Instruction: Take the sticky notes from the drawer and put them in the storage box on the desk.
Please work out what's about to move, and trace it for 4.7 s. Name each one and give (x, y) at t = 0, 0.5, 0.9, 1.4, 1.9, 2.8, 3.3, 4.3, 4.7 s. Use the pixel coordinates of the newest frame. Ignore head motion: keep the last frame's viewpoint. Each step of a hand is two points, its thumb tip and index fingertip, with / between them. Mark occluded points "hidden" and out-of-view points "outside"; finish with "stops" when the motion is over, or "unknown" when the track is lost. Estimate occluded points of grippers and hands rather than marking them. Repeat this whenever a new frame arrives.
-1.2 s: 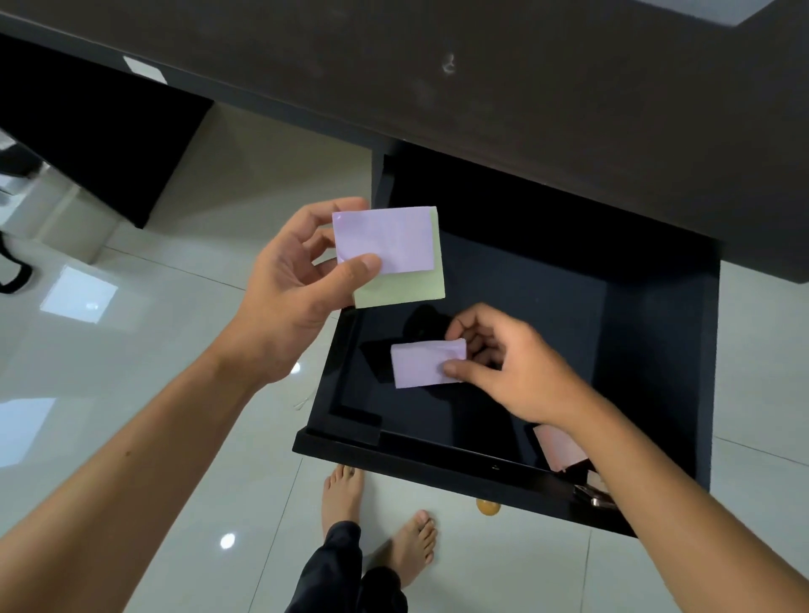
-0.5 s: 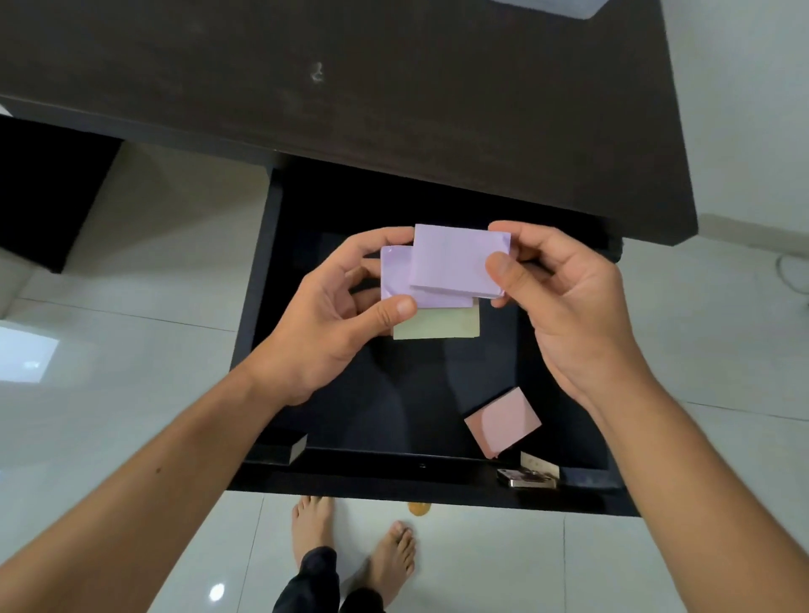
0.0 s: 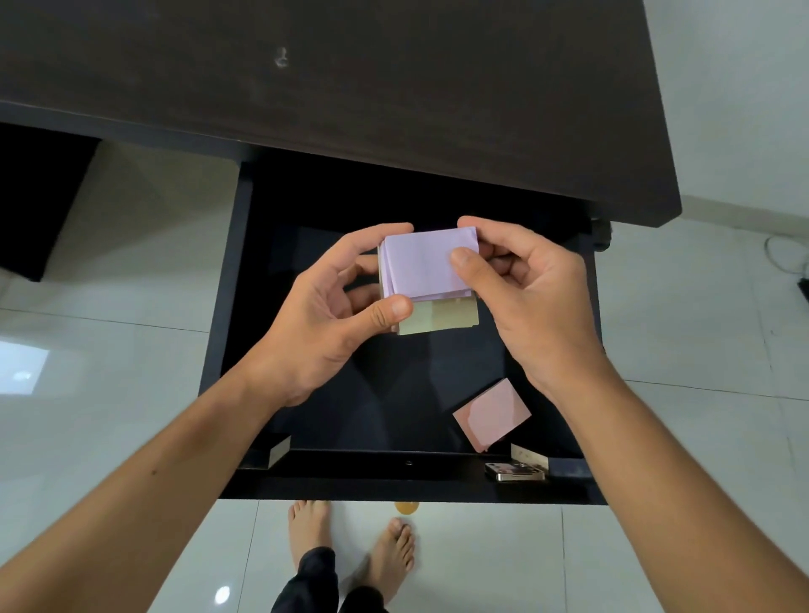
green and purple sticky note stack: (430, 301) (424, 309) (403, 303) (399, 304) (425, 303) (420, 232) (450, 55) outside outside
purple sticky note pad: (432, 263) (422, 279) (398, 271) (395, 273) (416, 278) hidden hidden hidden hidden
pink sticky note pad: (492, 415) (492, 415) (489, 416) (484, 396) (452, 249) (418, 177) outside outside outside
left hand: (408, 298)/(400, 231) (410, 313)/(401, 250) (387, 301)/(375, 242) (391, 307)/(373, 245) (407, 307)/(402, 234) (392, 224)/(388, 141) outside outside outside
right hand: (464, 253)/(466, 221) (468, 271)/(468, 242) (485, 424)/(457, 377) (476, 389)/(469, 376) (469, 231)/(468, 210) (453, 157)/(452, 148) outside outside outside

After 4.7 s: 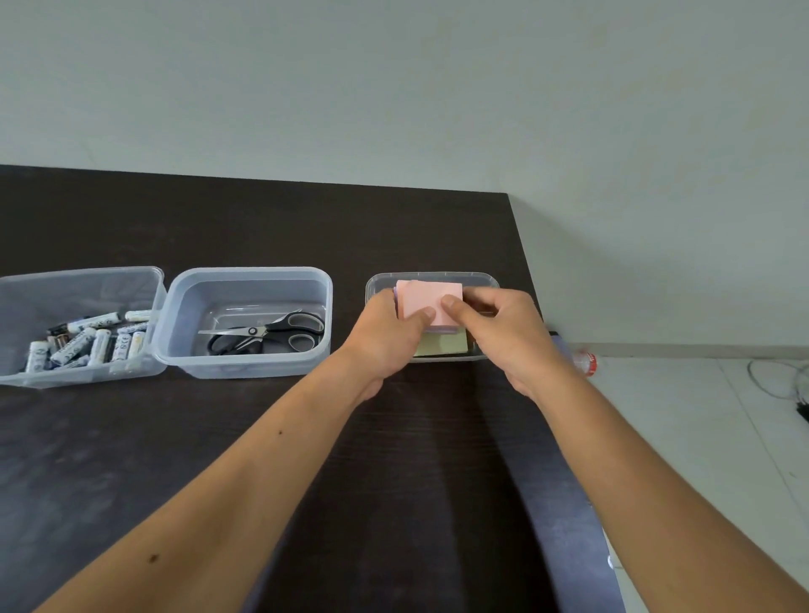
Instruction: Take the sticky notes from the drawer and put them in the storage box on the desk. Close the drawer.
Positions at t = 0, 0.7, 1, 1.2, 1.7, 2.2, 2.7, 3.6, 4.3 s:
black desk drawer: outside outside outside outside outside outside outside (385, 540) (383, 513)
left hand: (428, 308)/(420, 296) (407, 316)/(414, 294) (391, 337)/(357, 289) (369, 418)/(342, 354) outside outside outside outside outside
right hand: (447, 294)/(452, 287) (455, 305)/(470, 275) (467, 325)/(480, 291) (463, 398)/(480, 356) outside outside outside outside outside/(494, 599)

